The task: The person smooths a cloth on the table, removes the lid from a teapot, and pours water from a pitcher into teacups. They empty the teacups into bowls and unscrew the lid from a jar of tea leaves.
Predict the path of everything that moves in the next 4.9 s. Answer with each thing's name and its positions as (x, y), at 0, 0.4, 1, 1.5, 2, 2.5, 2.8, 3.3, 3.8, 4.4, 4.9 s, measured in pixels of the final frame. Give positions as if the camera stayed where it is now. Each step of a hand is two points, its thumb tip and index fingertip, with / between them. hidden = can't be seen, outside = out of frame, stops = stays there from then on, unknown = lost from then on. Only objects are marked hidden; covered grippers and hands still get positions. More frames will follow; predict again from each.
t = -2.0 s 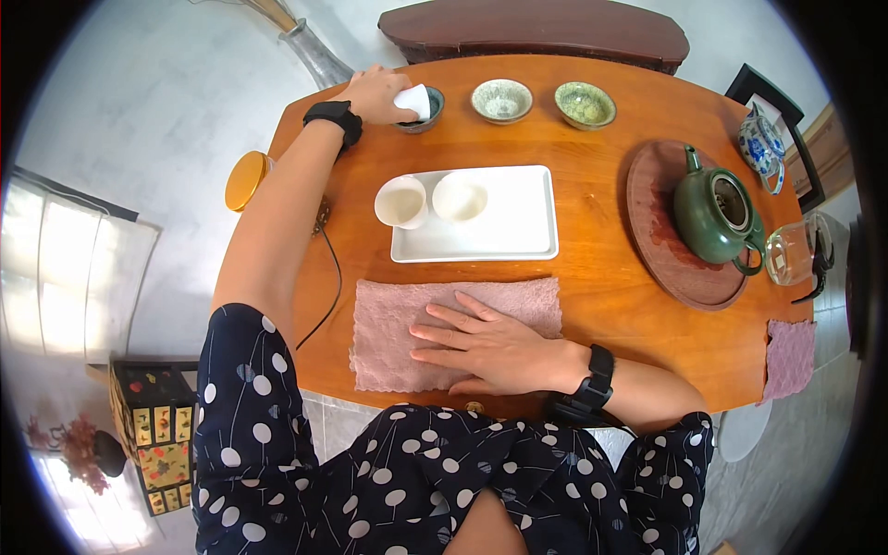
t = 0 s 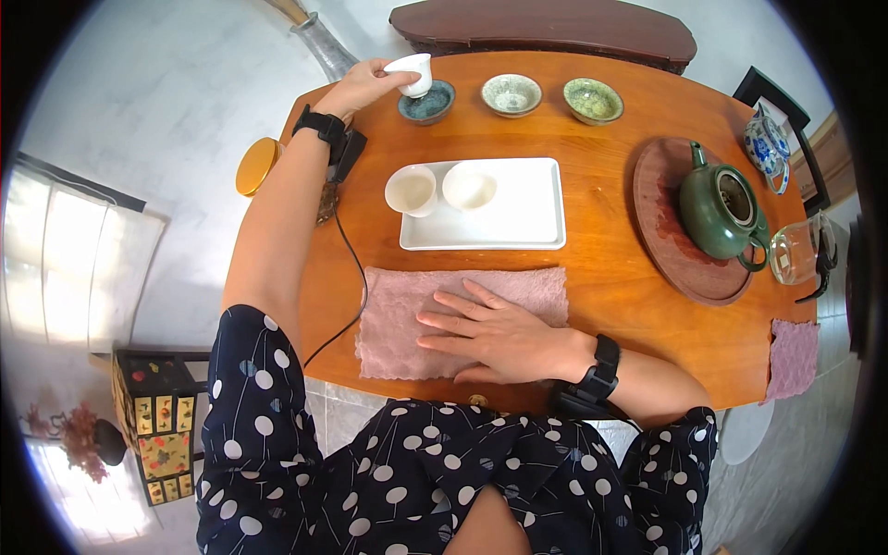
white teacup: (413, 75) (415, 76) (541, 169) (534, 181) (531, 181) (538, 186) stops
left hand: (418, 77)/(400, 70) (416, 78)/(408, 72) (528, 206)/(532, 149) (522, 217)/(528, 160) (525, 216)/(533, 164) (530, 224)/(538, 144) (437, 309)/(460, 237) (408, 349)/(415, 294) (407, 341)/(415, 295) (418, 220)/(390, 155) (424, 210)/(404, 150)
right hand: (460, 378)/(425, 342) (459, 379)/(425, 343) (457, 379)/(426, 341) (457, 380)/(425, 340) (458, 380)/(424, 341) (460, 379)/(425, 343) (461, 380)/(427, 342) (470, 364)/(438, 330) (502, 353)/(476, 315) (540, 223)/(550, 145) (532, 213)/(539, 151)

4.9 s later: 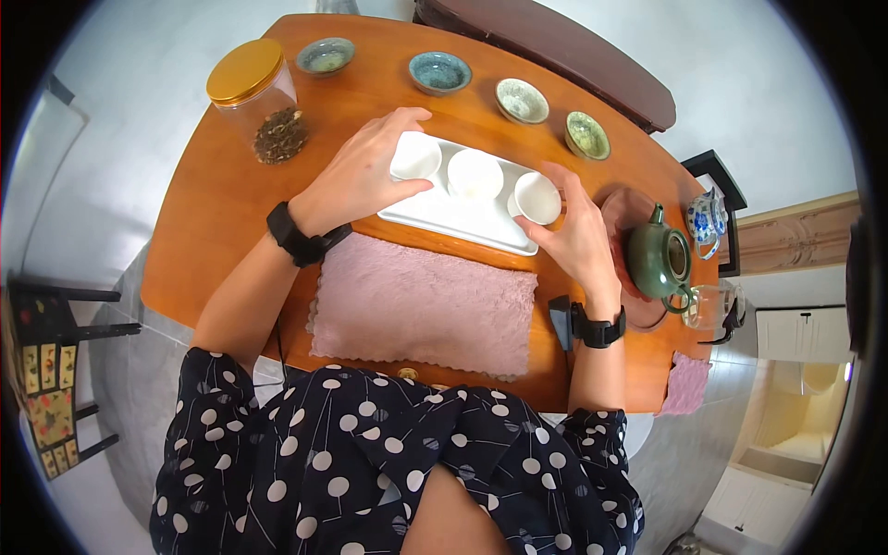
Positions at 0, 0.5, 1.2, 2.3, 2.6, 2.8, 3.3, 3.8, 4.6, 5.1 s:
clear jar of tea leaves: (268, 117) (268, 117) (268, 117) (268, 117) (268, 117) (268, 117) (275, 109) (319, 271) (330, 339) (205, 285)
gold jar lid: (246, 71) (246, 71) (246, 71) (246, 71) (246, 71) (246, 71) (253, 65) (382, 296) (410, 378) (265, 206)
left hand: (422, 184)/(428, 116) (422, 183)/(427, 120) (470, 203)/(484, 131) (378, 338)/(418, 286) (349, 335)/(385, 291) (302, 270)/(316, 218) (293, 114)/(261, 79) (360, 313)/(319, 196) (345, 397)/(350, 278) (224, 354)/(188, 253)
right hand: (522, 219)/(548, 168) (526, 219)/(548, 170) (529, 228)/(563, 154) (460, 350)/(433, 313) (469, 352)/(443, 315) (483, 349)/(455, 317) (405, 279)/(360, 227) (316, 343)/(313, 186) (369, 398)/(354, 343) (227, 229)/(255, 166)

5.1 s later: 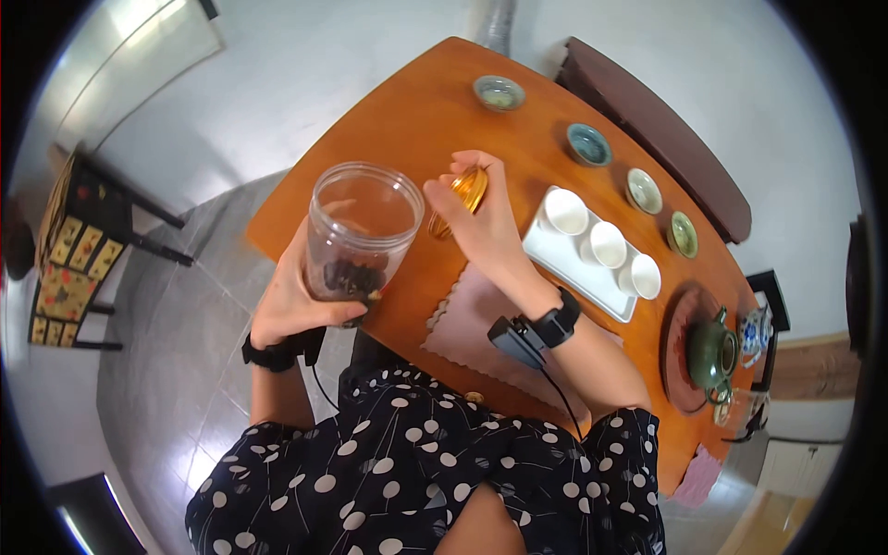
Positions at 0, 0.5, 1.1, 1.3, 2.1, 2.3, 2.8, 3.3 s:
clear jar of tea leaves: (358, 241) (350, 225) (344, 222) (356, 223) (510, 309) (557, 325) (604, 333) (618, 326)
gold jar lid: (462, 198) (443, 169) (433, 183) (426, 185) (438, 185) stops
left hand: (365, 311)/(350, 206) (362, 292)/(324, 197) (361, 301)/(329, 193) (372, 306)/(338, 194) (476, 332)/(534, 255) (515, 342)/(589, 282) (570, 346)/(637, 296) (600, 366)/(647, 268)
right hand: (414, 202)/(449, 160) (424, 140)/(439, 120) (415, 198)/(439, 159) (421, 197)/(441, 158) (550, 348)/(546, 328) (572, 360)/(566, 337) (628, 376)/(634, 371) (737, 355)/(737, 350)

